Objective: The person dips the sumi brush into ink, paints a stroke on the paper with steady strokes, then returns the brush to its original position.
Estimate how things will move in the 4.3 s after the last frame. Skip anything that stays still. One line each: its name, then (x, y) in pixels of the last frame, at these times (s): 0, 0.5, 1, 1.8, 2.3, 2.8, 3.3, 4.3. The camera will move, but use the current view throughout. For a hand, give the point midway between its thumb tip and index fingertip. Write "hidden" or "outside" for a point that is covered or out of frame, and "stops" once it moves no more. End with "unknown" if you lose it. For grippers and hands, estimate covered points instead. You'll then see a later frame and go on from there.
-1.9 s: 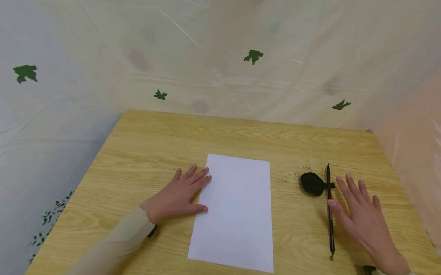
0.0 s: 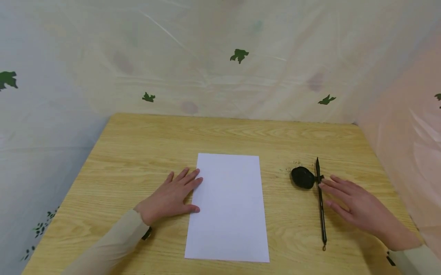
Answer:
dark sumi brush with hanging loop: (320, 202) (320, 202) (320, 201) (320, 201) (321, 199) (329, 192) (337, 191) (361, 171)
right hand: (322, 195) (322, 199) (320, 202) (321, 201) (323, 200) (331, 193) (336, 187) (347, 164)

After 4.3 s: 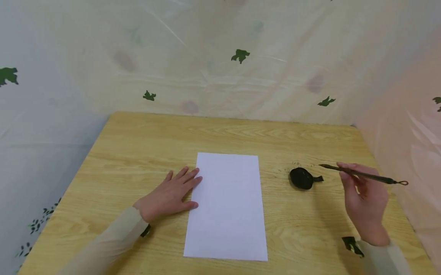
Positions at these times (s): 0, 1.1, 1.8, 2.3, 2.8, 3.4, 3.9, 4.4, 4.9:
dark sumi brush with hanging loop: (358, 173) (340, 154) (333, 154) (331, 156) (343, 157) (346, 158) (350, 158) (350, 158) (357, 159)
right hand: (345, 167) (333, 157) (328, 155) (329, 155) (337, 157) (339, 158) (344, 158) (345, 158) (349, 158)

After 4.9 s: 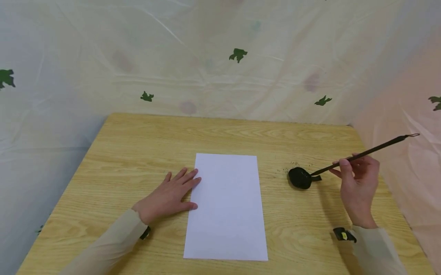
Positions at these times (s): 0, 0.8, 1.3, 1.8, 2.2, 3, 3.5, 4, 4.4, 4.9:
dark sumi brush with hanging loop: (355, 157) (353, 158) (356, 158) (351, 160) (351, 160) (354, 161) (360, 162) (357, 162) (361, 161) (364, 160)

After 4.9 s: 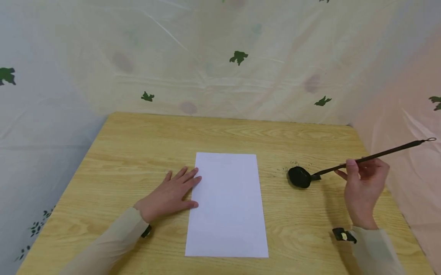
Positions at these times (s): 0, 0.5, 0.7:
dark sumi brush with hanging loop: (365, 160) (355, 158) (345, 159)
right hand: (356, 158) (343, 157) (335, 157)

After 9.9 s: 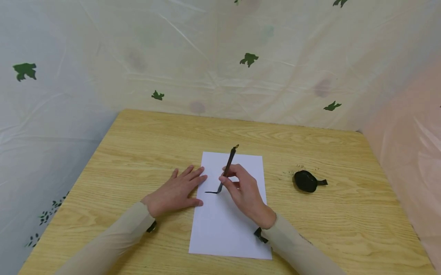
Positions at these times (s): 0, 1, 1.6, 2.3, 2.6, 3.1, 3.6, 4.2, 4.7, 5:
dark sumi brush with hanging loop: (227, 168) (232, 169) (234, 169) (236, 170) (237, 170) (239, 170) (241, 171) (243, 171) (246, 171) hidden
right hand: (223, 175) (226, 176) (228, 176) stops

